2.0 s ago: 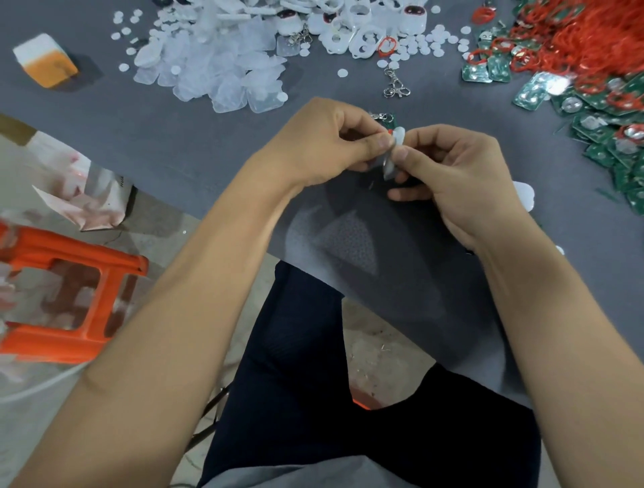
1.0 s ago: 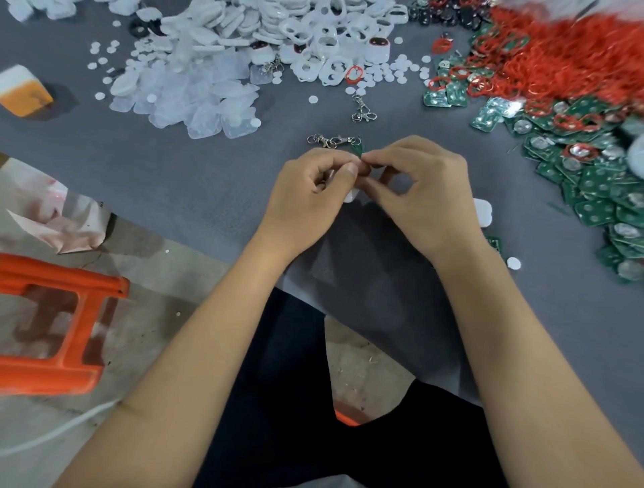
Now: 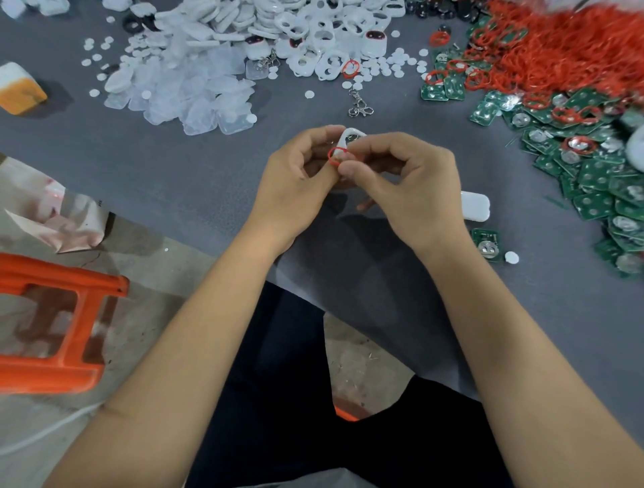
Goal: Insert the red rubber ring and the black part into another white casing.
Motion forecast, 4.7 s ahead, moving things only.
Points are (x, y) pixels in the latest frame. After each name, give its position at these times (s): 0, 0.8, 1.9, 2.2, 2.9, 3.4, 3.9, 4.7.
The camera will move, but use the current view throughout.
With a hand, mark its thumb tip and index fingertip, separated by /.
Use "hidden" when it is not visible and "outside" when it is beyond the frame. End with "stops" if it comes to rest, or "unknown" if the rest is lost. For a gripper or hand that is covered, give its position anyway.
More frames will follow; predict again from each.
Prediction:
white plastic casing: (350, 146) (354, 151) (355, 156) (356, 158) (352, 166) (359, 171) (359, 164) (402, 139)
red rubber ring: (341, 156) (361, 146) (363, 146) (363, 147) (355, 154) (363, 159) (360, 153) (405, 128)
left hand: (339, 163)/(343, 139) (342, 162)/(355, 148) (346, 156)/(359, 142) (344, 160)/(358, 142) (341, 151)/(354, 157) (352, 162)/(365, 160) (352, 164)/(361, 158) (403, 139)/(404, 143)
right hand: (346, 163)/(350, 149) (369, 153)/(373, 138) (372, 154)/(374, 136) (369, 155)/(373, 137) (368, 152)/(358, 146) (377, 158)/(361, 163) (373, 158)/(360, 156) (560, 162)/(537, 169)

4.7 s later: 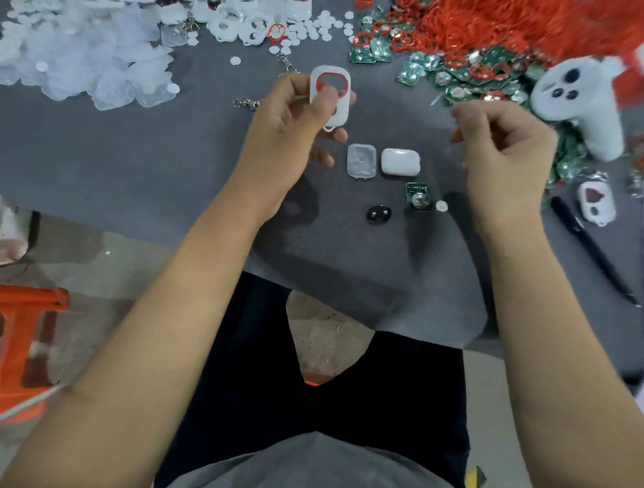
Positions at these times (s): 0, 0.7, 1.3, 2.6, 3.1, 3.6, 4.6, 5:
white plastic casing: (330, 97) (362, 105) (347, 93) (327, 76) (320, 90) (324, 92) (345, 92) (347, 99)
red rubber ring: (332, 85) (362, 93) (347, 82) (328, 65) (328, 80) (335, 84) (351, 88) (352, 95)
black oval part: (378, 213) (378, 216) (399, 122) (388, 75) (381, 80) (393, 78) (410, 81) (397, 135)
left hand: (331, 95)/(333, 101) (363, 110)/(363, 86) (354, 108)/(340, 67) (342, 103)/(320, 59) (342, 100)/(322, 66) (350, 88)/(341, 85) (328, 55)/(333, 106) (329, 60)/(361, 82)
right hand: (475, 111)/(456, 119) (373, 216)/(378, 202) (415, 112)/(397, 123) (393, 86)/(389, 68) (379, 88)/(377, 82) (384, 88)/(385, 77) (404, 81)/(400, 67) (375, 132)/(375, 128)

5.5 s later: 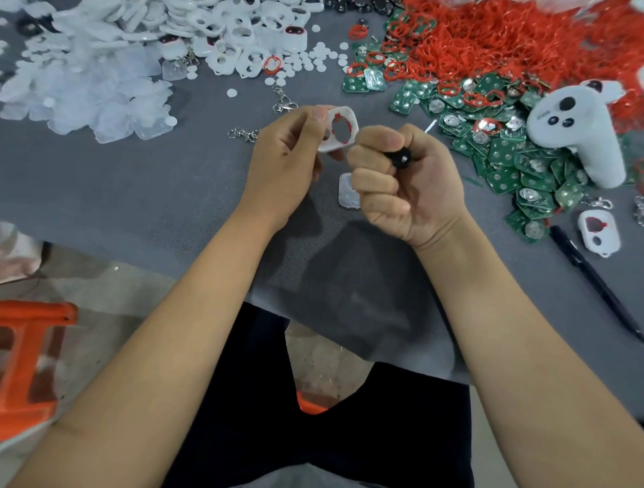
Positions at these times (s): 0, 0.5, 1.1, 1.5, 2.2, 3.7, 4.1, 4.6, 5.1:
white plastic casing: (337, 129) (340, 131) (335, 127) (331, 123) (345, 132) (350, 137) (345, 140) (344, 136) (348, 132)
black oval part: (399, 157) (401, 157) (362, 118) (355, 120) (367, 118) (354, 129) (347, 129) (345, 124) (360, 127)
left hand: (314, 109)/(331, 129) (319, 119)/(339, 133) (319, 116)/(334, 113) (317, 115)/(328, 107) (330, 123)/(347, 116) (348, 140)/(352, 127) (336, 126)/(343, 128) (328, 128)/(337, 125) (329, 129)/(341, 124)
right hand: (371, 160)/(374, 155) (379, 157)/(388, 154) (366, 134)/(366, 117) (361, 142)/(359, 122) (367, 130)/(373, 120) (368, 136)/(360, 125) (358, 134)/(355, 120) (360, 139)/(357, 115) (367, 132)/(372, 130)

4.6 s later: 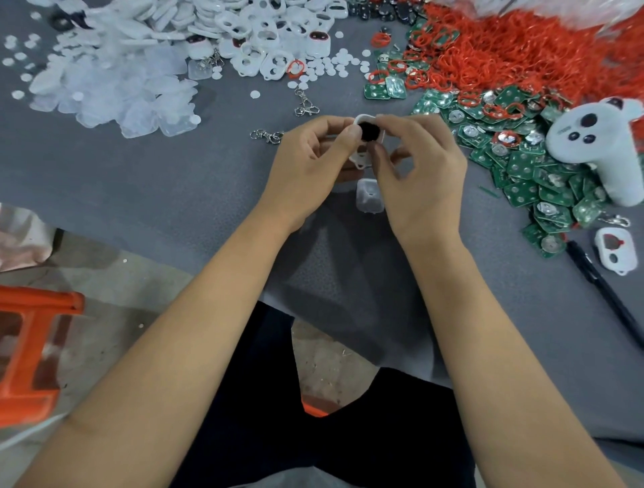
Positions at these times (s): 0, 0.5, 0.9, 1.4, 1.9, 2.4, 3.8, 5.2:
white plastic casing: (365, 142) (369, 139) (372, 140) (375, 143) (373, 147) (368, 147) (350, 136) (337, 118)
black oval part: (368, 131) (383, 134) (375, 131) (377, 134) (377, 137) (367, 137) (351, 126) (328, 111)
left hand: (351, 133)/(358, 131) (351, 135)/(362, 130) (357, 140)/(368, 128) (359, 143)/(369, 129) (361, 138)/(369, 136) (356, 145)/(358, 137) (347, 128)/(353, 123) (332, 126)/(341, 113)
right hand: (382, 145)/(380, 122) (390, 139)/(394, 137) (389, 138)/(390, 130) (391, 138)/(387, 136) (391, 136)/(394, 135) (380, 135)/(373, 131) (458, 162)/(443, 166) (490, 215)/(477, 216)

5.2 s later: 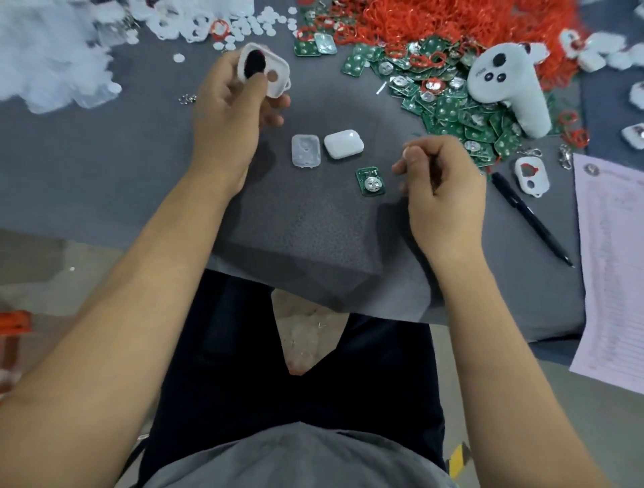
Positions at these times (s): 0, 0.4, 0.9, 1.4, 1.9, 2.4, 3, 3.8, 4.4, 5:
white plastic casing: (265, 70) (259, 73) (274, 80) (283, 86) (281, 80) (284, 83) (290, 86) (286, 87) (287, 85) (272, 93)
black oval part: (255, 63) (247, 77) (261, 79) (274, 87) (273, 84) (277, 88) (282, 91) (276, 92) (276, 89) (260, 93)
small white round button: hidden hidden (311, 78) (291, 85) (288, 81) hidden hidden hidden hidden (278, 94)
left hand: (261, 80)/(268, 65) (262, 82)/(259, 82) (273, 85)/(280, 81) (278, 96)/(286, 92) (277, 95)/(283, 90) (281, 99)/(286, 92) (283, 98)/(290, 87) (281, 97)/(288, 87) (284, 90)/(290, 86) (268, 100)/(281, 98)
right hand: (419, 152)/(409, 155) (303, 68)/(298, 68) (315, 83)/(309, 68) (305, 84)/(302, 81) (301, 80)/(296, 80) (304, 85)/(296, 83) (305, 87)/(315, 78) (303, 90)/(295, 75) (303, 84)/(297, 74) (344, 112)/(339, 121)

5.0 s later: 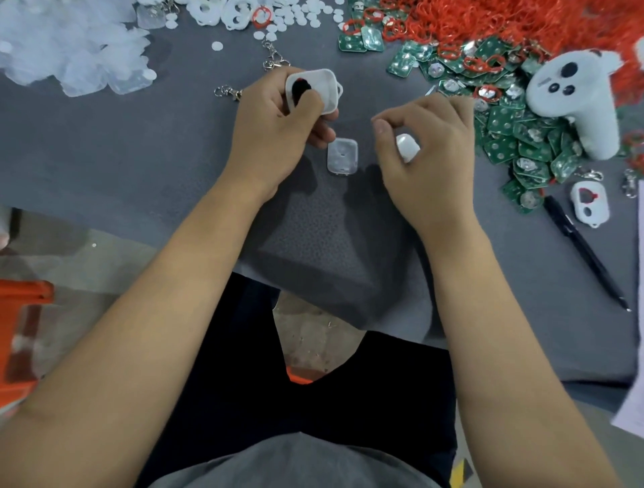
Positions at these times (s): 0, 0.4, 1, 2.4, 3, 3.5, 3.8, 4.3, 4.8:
white plastic casing: (313, 92) (311, 83) (320, 91) (344, 107) (348, 114) (344, 110) (342, 110) (346, 117) (348, 123)
black oval part: (301, 91) (300, 94) (307, 97) (333, 107) (339, 116) (332, 107) (331, 107) (336, 114) (339, 119)
small white round button: (320, 93) (316, 83) (326, 92) (346, 119) (349, 118) (351, 117) (350, 117) (362, 118) (354, 123)
translucent square cover: (342, 156) (348, 143) (416, 82) (418, 139) hidden hidden hidden hidden hidden
left hand: (308, 99)/(322, 97) (298, 76)/(324, 83) (303, 84)/(334, 83) (334, 120)/(355, 96) (329, 120)/(359, 110) (335, 116)/(355, 100) (334, 115)/(351, 102) (339, 124)/(350, 114) (341, 129)/(355, 118)
right hand: (391, 119)/(383, 127) (353, 138)/(358, 138) (424, 81)/(412, 115) (417, 117)/(408, 107) (373, 115)/(371, 120) (386, 109)/(391, 98) (388, 110)/(380, 97) (373, 120)/(370, 113) (364, 127)/(364, 123)

